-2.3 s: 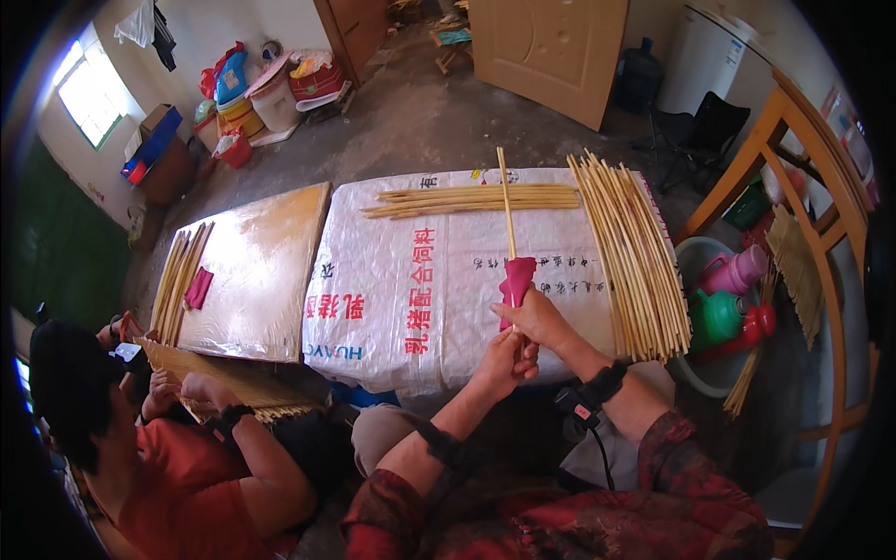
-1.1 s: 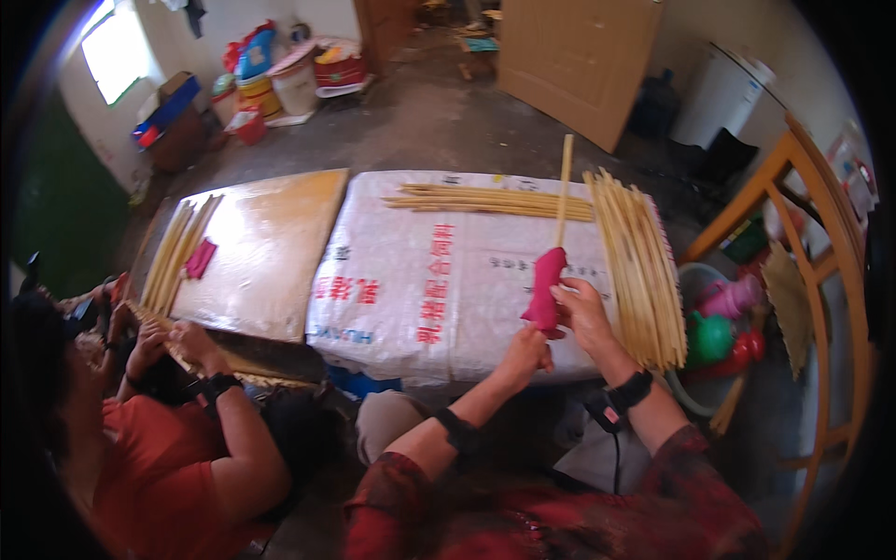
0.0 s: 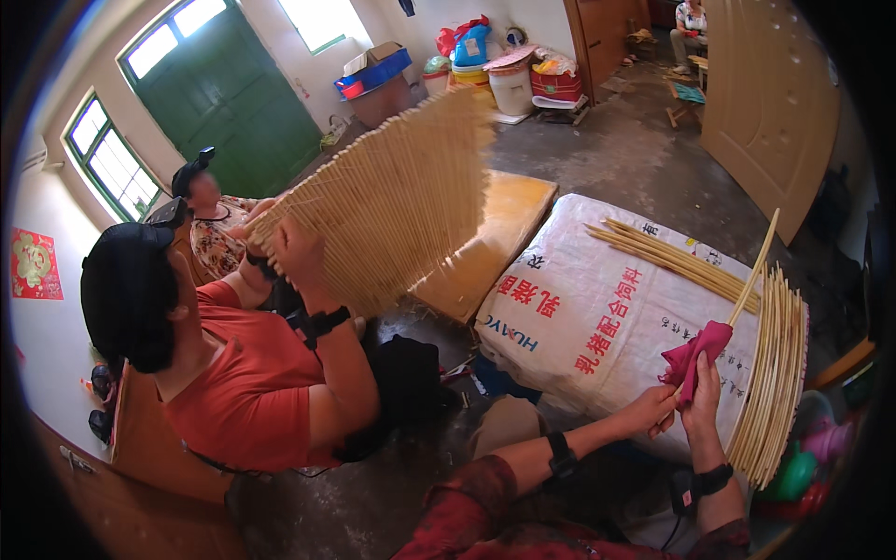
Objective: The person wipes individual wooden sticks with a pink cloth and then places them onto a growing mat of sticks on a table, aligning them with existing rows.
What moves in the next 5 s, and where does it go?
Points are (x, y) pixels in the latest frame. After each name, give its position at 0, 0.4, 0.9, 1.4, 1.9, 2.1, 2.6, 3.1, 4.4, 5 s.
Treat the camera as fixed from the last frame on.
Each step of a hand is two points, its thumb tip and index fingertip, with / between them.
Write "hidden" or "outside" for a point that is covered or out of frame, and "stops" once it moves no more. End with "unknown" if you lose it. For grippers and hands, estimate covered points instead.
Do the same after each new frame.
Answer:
pink cloth: (696, 356) (700, 357) (697, 359) (706, 357) (689, 358) (682, 355) (713, 349) (701, 352) (706, 361) (714, 359)
small bunch of wooden sticks: (729, 322) (735, 325) (732, 325) (740, 331) (722, 327) (714, 322) (720, 349) (712, 351) (718, 355) (719, 364)
left hand: (683, 392)/(675, 412) (683, 390)/(677, 411) (683, 391)/(675, 412) (683, 391)/(677, 402) (672, 391)/(667, 408) (673, 385)/(668, 403) (668, 422)/(659, 437) (653, 437)/(651, 449) (663, 435)/(652, 446) (636, 431)/(631, 434)
right hand: (708, 351)/(694, 349) (712, 351)/(700, 347) (712, 355)/(699, 346) (715, 355)/(707, 349) (702, 359)/(688, 354) (695, 363)/(681, 358) (723, 346)/(709, 345) (710, 352)/(695, 348) (719, 345)/(708, 346) (728, 345)/(718, 344)

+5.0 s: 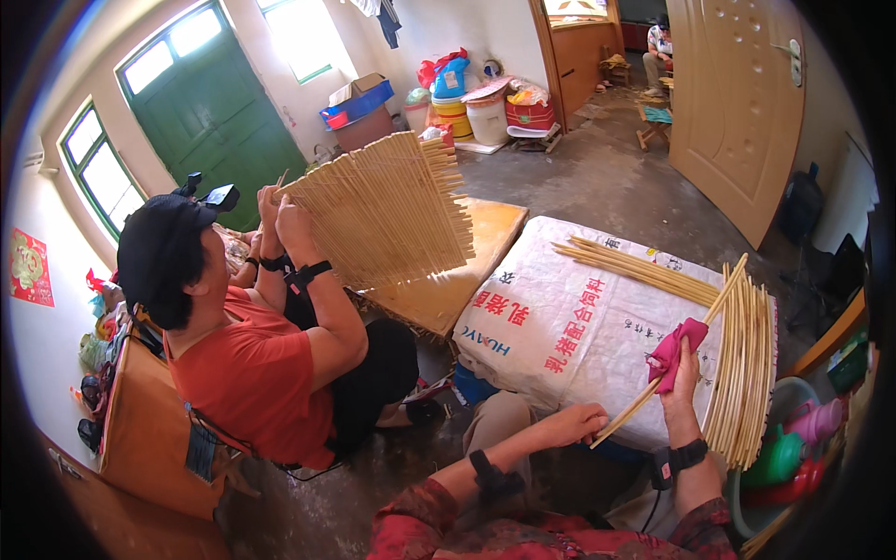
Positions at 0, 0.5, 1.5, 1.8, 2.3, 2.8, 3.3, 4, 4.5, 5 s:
pink cloth: (676, 351) (666, 354) (667, 356) (666, 355) (664, 357) (664, 356) (671, 355) (710, 341) (728, 339) (647, 349)
small bunch of wooden sticks: (680, 354) (676, 355) (677, 349) (678, 346) (675, 347) (674, 346) (681, 348) (644, 404) (579, 364) (652, 280)
left hand: (606, 420)/(603, 425) (630, 416)/(632, 428) (625, 426)/(624, 440) (625, 426)/(624, 441) (624, 426)/(622, 440) (621, 427)/(620, 440) (622, 425)/(622, 439) (556, 461)/(551, 470) (483, 442)/(485, 454) (587, 381)/(594, 387)
right hand: (688, 337)/(678, 337) (678, 342)/(668, 342) (676, 341)/(667, 339) (677, 340)/(666, 340) (676, 340)/(665, 342) (676, 339)/(665, 341) (686, 337)/(675, 341) (726, 329)/(713, 330) (748, 332)/(737, 321) (683, 337)/(659, 325)

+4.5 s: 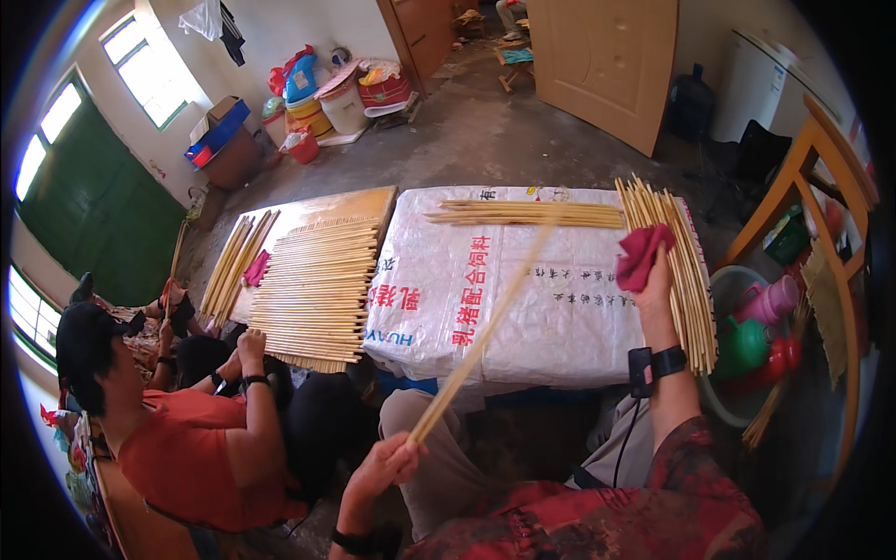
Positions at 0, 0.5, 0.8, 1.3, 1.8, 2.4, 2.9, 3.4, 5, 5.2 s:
pink cloth: (643, 255) (550, 295) (542, 301) (533, 308) (530, 316) (597, 273) (624, 261) (559, 295) (580, 287) (573, 282)
small bunch of wooden sticks: (483, 333) (533, 224) (579, 219) (596, 216) (557, 253) (562, 334) (485, 316) (565, 269) (393, 380) (407, 291)
left hand: (416, 442)/(425, 452) (496, 349)/(506, 351) (539, 331)/(547, 328) (546, 325)/(558, 331) (539, 328)/(543, 348) (488, 436)/(490, 448) (435, 440)/(447, 451) (539, 390)/(545, 402) (341, 443)/(340, 442) (394, 404)/(407, 402)
right hand: (663, 242)/(647, 234) (586, 272)/(557, 267) (582, 278)/(548, 278) (574, 288)/(549, 297) (544, 310)/(530, 315) (617, 252)/(598, 256) (650, 243)/(633, 233) (577, 275)/(560, 273) (588, 276)/(581, 270) (606, 259)/(581, 256)

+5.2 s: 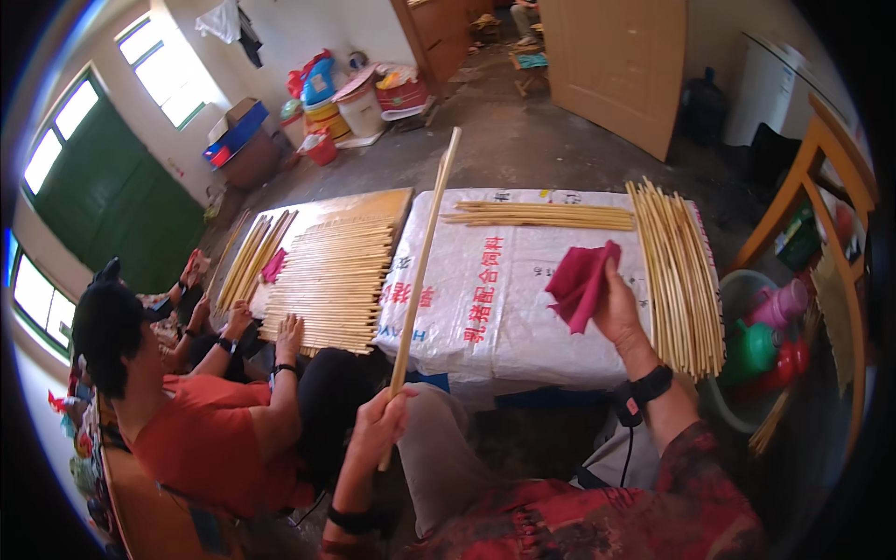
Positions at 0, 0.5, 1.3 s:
pink cloth: (581, 281) (558, 302) (622, 274)
small bunch of wooden sticks: (419, 287) (552, 257) (579, 342)
left hand: (403, 397)/(415, 395) (540, 329)/(550, 331) (541, 407)/(547, 412)
right hand: (613, 259)/(589, 255) (578, 288)/(552, 288) (637, 248)/(624, 258)

